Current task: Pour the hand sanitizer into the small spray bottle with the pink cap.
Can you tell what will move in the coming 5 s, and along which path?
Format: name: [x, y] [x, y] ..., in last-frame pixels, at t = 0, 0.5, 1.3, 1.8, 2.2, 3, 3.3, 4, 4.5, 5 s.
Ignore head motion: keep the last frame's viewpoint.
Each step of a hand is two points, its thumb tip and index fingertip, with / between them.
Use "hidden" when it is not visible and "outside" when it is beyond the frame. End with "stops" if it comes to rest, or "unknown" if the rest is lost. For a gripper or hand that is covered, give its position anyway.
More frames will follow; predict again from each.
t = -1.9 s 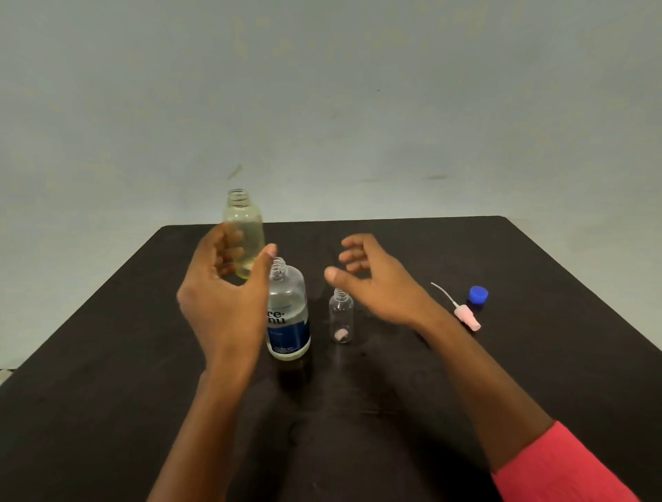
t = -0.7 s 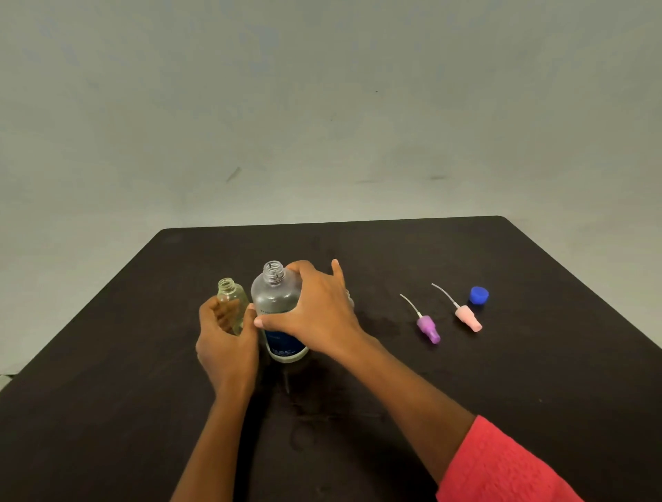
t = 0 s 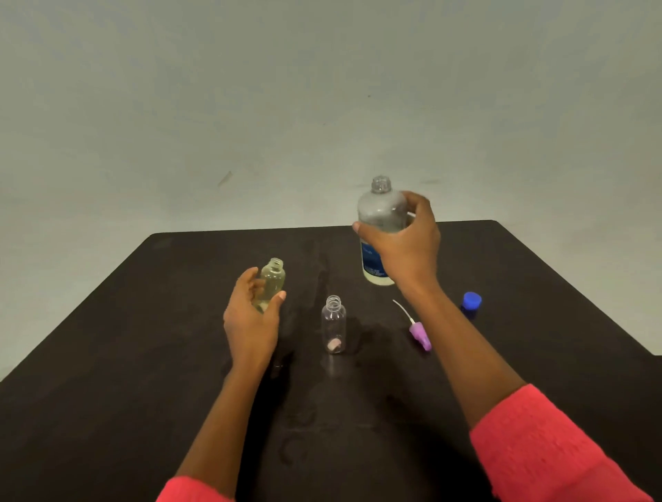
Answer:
small yellowish translucent bottle: [269, 286] [293, 284] [295, 279] [295, 280] [295, 279] [297, 282] [299, 281] stops
large clear sanitizer bottle with blue label: [382, 232] [371, 252] [360, 252] [362, 251] [364, 249] [364, 244] [364, 244] [364, 243] stops
left hand: [282, 292]/[260, 269] [301, 292]/[286, 264] [303, 287]/[288, 256] [303, 288]/[286, 258] [303, 288]/[286, 258] [309, 288]/[289, 259] [311, 288]/[291, 260] stops
right hand: [354, 222]/[396, 193] [348, 274]/[367, 228] [338, 274]/[338, 225] [342, 275]/[338, 226] [346, 274]/[340, 225] [347, 271]/[337, 222] [347, 270]/[335, 221] [348, 268]/[335, 220] stops

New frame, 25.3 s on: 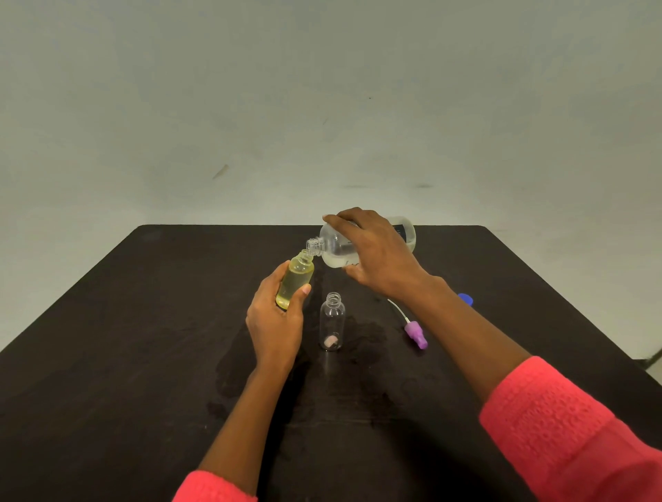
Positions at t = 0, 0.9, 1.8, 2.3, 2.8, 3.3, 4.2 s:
small yellowish translucent bottle: [295, 279] [294, 280] [294, 280] [294, 281] [298, 278] [285, 275] [225, 298]
large clear sanitizer bottle with blue label: [363, 241] [362, 241] [363, 241] [362, 241] [359, 248] [359, 257] [369, 269]
left hand: [306, 287]/[289, 262] [304, 287]/[287, 260] [305, 286]/[287, 260] [304, 287]/[287, 261] [308, 284]/[289, 261] [294, 279]/[278, 260] [240, 299]/[195, 282]
right hand: [350, 266]/[329, 217] [350, 265]/[328, 217] [349, 266]/[327, 218] [349, 266]/[327, 218] [338, 271]/[329, 217] [333, 259]/[360, 215] [345, 272]/[371, 230]

